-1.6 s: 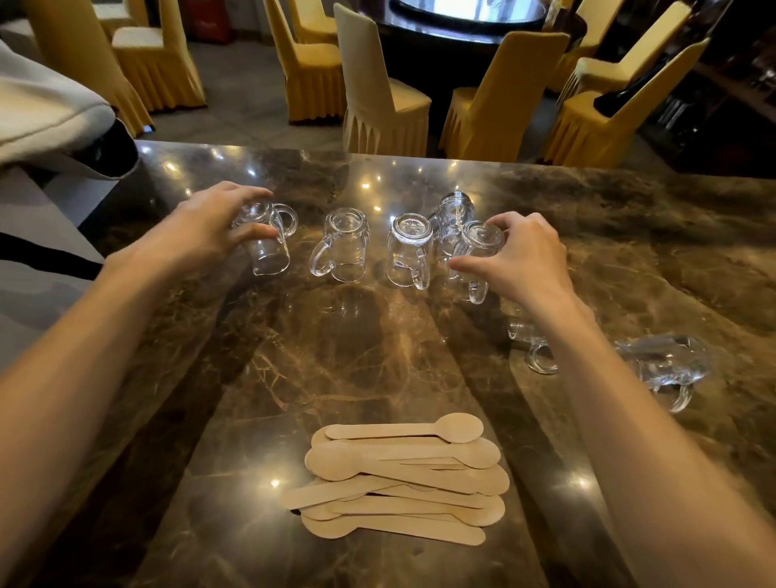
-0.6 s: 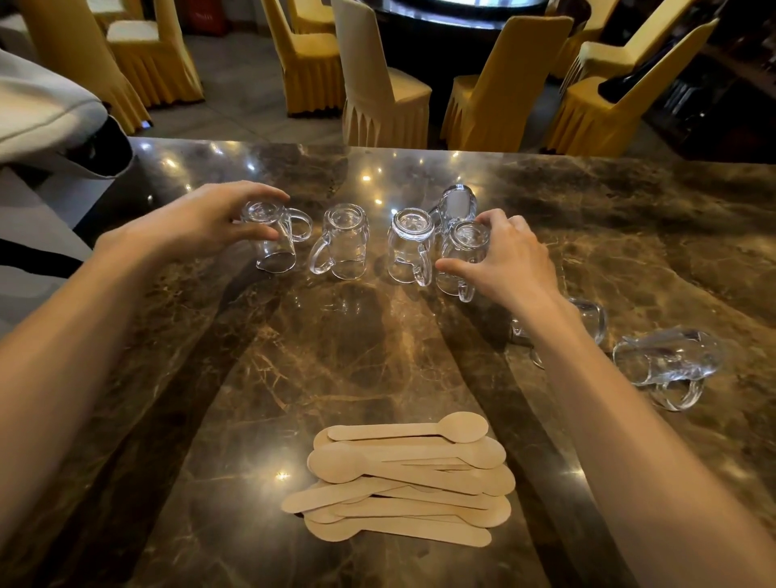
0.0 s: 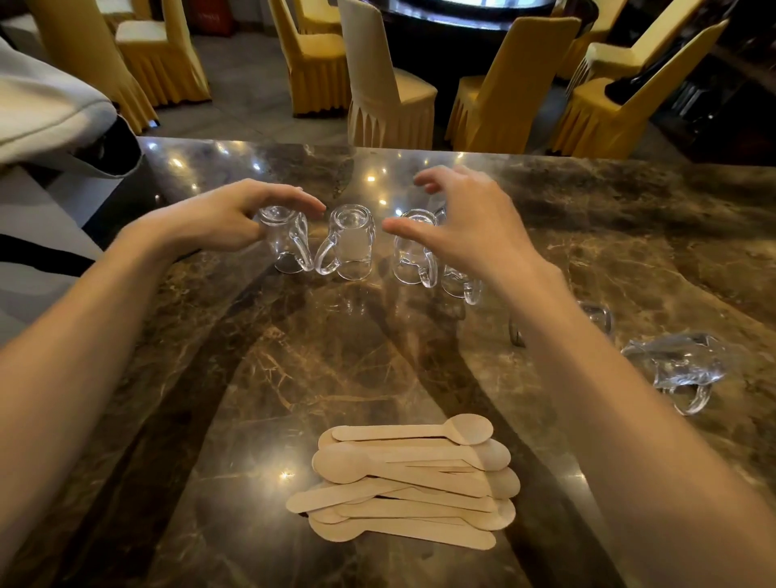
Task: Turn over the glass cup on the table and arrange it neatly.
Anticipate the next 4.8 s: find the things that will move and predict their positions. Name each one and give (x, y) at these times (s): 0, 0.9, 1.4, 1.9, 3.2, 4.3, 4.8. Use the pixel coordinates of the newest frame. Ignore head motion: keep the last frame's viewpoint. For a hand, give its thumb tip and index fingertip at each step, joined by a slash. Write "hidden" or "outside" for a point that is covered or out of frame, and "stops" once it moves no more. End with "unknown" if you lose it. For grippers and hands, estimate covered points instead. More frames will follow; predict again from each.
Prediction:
small glass cup with handle: (286, 239) (300, 234) (327, 239) (339, 251) stops
small glass cup with handle: (350, 241) (365, 245) (370, 244) stops
small glass cup with handle: (564, 325) (564, 325) (564, 325) (564, 325) (572, 251) (531, 262) (531, 262)
left hand: (279, 239)/(329, 209) (314, 227)/(303, 187) (340, 235)/(334, 193) (356, 197)/(355, 170) (447, 350)/(450, 329) (467, 346)/(475, 325) (518, 154)/(494, 152)
right hand: (373, 219)/(408, 177) (344, 236)/(344, 201) (353, 237)/(347, 202) (470, 218)/(474, 178) (542, 255)/(569, 212) (569, 247)/(598, 218) (705, 355)/(688, 322)

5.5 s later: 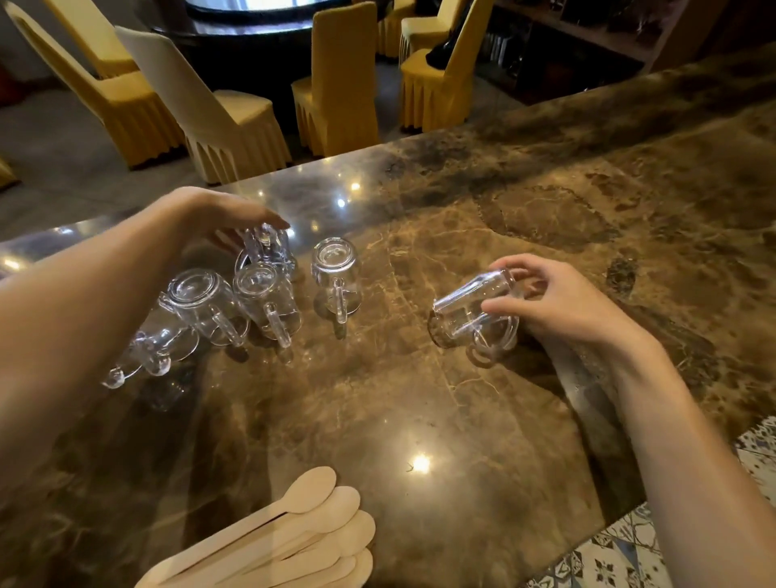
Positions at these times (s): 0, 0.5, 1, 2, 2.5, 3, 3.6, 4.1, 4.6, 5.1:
small glass cup with handle: (474, 312) (395, 253) (386, 255) stops
small glass cup with handle: (266, 246) (263, 244) (264, 245) (304, 192) (430, 181) (455, 198) (444, 233) (431, 248) (431, 248) (434, 257)
left hand: (291, 223)/(274, 237) (277, 228)/(274, 234) (279, 239)/(276, 229) (330, 173)/(289, 162) (478, 154)/(424, 149) (492, 183)/(433, 179) (416, 406)/(436, 378) (414, 397)/(433, 371) (413, 398)/(432, 372) (309, 431)/(325, 398)
right hand: (479, 307)/(482, 270) (371, 256)/(387, 211) (362, 267)/(378, 217) (403, 299)/(439, 222) (443, 243)/(481, 196) (458, 221)/(452, 226) (451, 252)/(444, 254) (437, 267)/(433, 262) (439, 277)/(437, 268) (426, 318)/(429, 308)

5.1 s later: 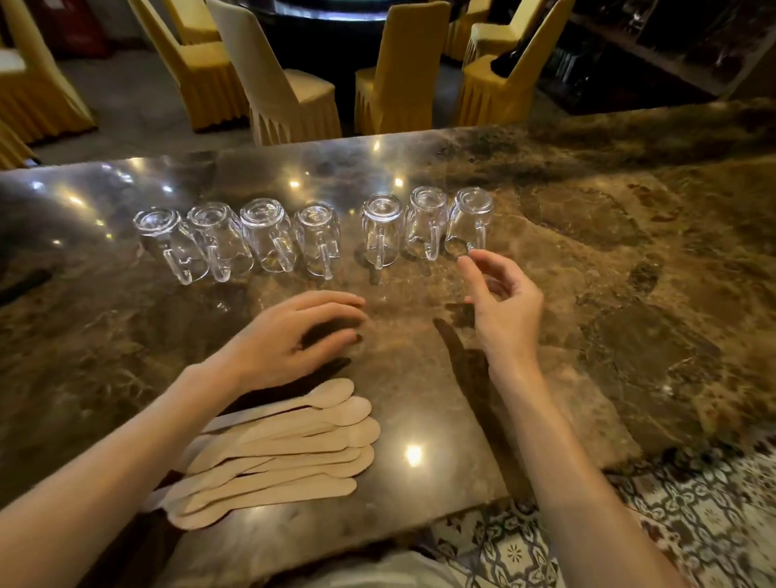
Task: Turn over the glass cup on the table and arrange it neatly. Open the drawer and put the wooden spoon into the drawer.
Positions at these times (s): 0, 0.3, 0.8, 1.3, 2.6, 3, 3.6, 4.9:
bunch of wooden spoons: (276, 452) (276, 452) (276, 452) (276, 452) (276, 452) (276, 452) (276, 452) (224, 479)
left hand: (342, 333)/(357, 315) (203, 354)/(222, 338) (149, 423)/(154, 383) (139, 432)/(146, 386) (133, 533)/(125, 470) (134, 531)/(124, 466) (131, 525)/(123, 464) (131, 536)/(119, 478)
right hand: (457, 261)/(461, 254) (382, 344)/(377, 342) (358, 531)/(327, 553) (318, 559)/(301, 543) outside outside outside (240, 499)/(248, 458)

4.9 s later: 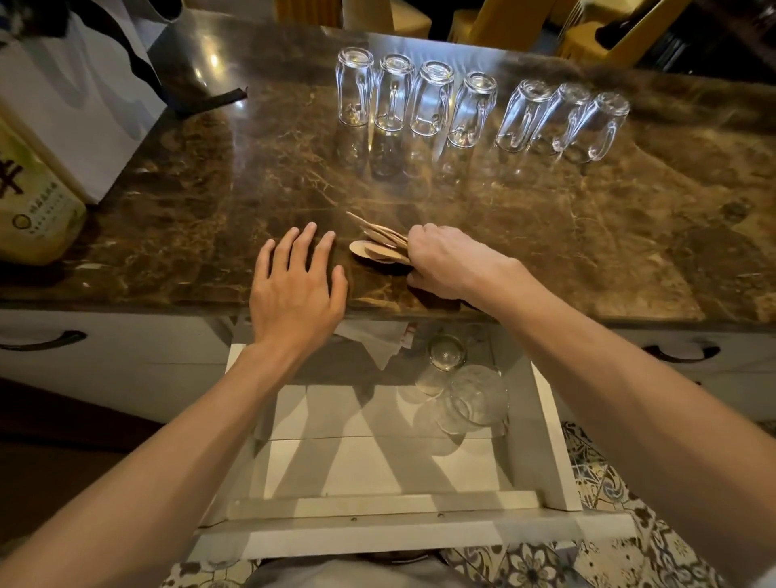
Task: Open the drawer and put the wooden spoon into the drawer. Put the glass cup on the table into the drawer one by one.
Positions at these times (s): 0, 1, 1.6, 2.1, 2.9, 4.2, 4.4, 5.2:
small glass cup with handle: (354, 87) (354, 87) (354, 87) (354, 87) (354, 87) (360, 61) (358, 61) (308, 103)
small glass cup with handle: (392, 93) (392, 93) (392, 93) (392, 93) (392, 93) (396, 72) (395, 72) (369, 104)
bunch of wooden spoons: (400, 246) (412, 457) (442, 464) (444, 464) (458, 450) stops
left hand: (335, 264)/(322, 232) (337, 266)/(326, 233) (336, 261)/(324, 227) (334, 261)/(322, 226) (337, 256)/(326, 220) (376, 87)/(367, 89) (370, 90)/(364, 89) (320, 150)/(316, 135)
right hand: (405, 266)/(409, 244) (395, 488)/(378, 444) (463, 476)/(452, 460) (480, 462)/(473, 440) (412, 362)/(426, 376) (383, 88)/(388, 96) (380, 91)/(386, 99) (350, 143)/(353, 142)

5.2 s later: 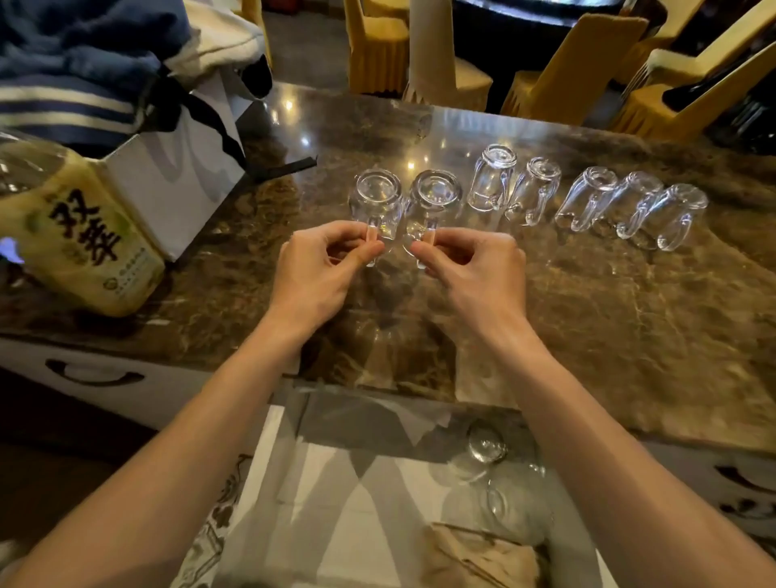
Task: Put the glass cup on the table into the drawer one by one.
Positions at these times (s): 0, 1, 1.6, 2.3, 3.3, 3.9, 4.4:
small glass cup with handle: (376, 204) (331, 504) (351, 428) (326, 404) (336, 413) stops
small glass cup with handle: (433, 206) (396, 485) (391, 418) (364, 407) (367, 417) stops
left hand: (381, 242)/(379, 226) (328, 564)/(335, 528) (346, 460)/(356, 447) (337, 437)/(335, 429) (446, 350)/(460, 345) (505, 194)/(502, 187) (515, 184)/(504, 183)
right hand: (411, 240)/(414, 238) (379, 541)/(381, 548) (373, 451)/(374, 455) (352, 439)/(356, 437) (461, 368)/(452, 371) (546, 213)/(555, 206) (532, 198)/(529, 198)

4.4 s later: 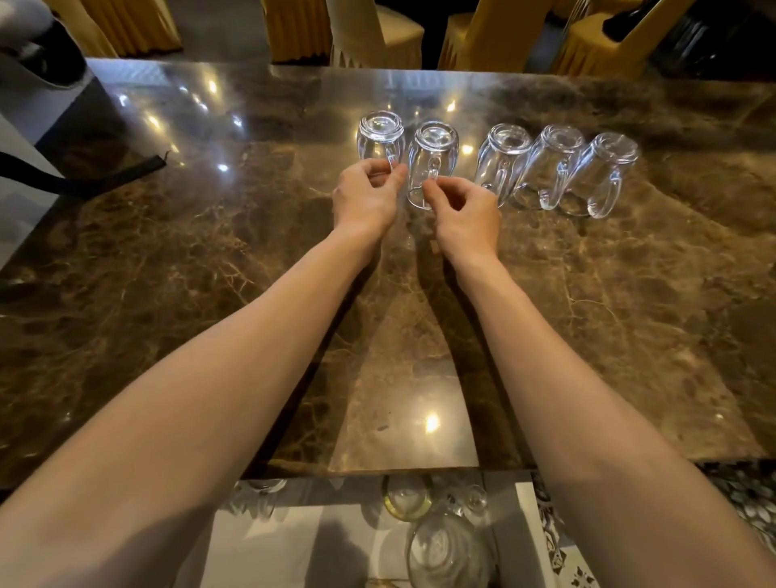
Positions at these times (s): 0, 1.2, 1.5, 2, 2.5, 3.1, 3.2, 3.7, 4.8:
small glass cup with handle: (381, 143) (339, 186) (307, 206) (203, 392) (150, 554) (192, 587) (197, 575) (224, 522) (217, 532)
small glass cup with handle: (432, 160) (399, 192) (379, 225) (300, 387) (245, 527) (263, 570) (259, 574) (269, 554) (268, 536)
left hand: (404, 163)/(395, 162) (340, 219)/(341, 201) (294, 268)/(300, 242) (149, 545)/(167, 491) outside outside outside outside/(225, 577) (231, 572)/(228, 579)
right hand: (426, 180)/(426, 179) (381, 232)/(375, 226) (353, 289)/(342, 273) (266, 504)/(247, 480) outside outside outside outside outside

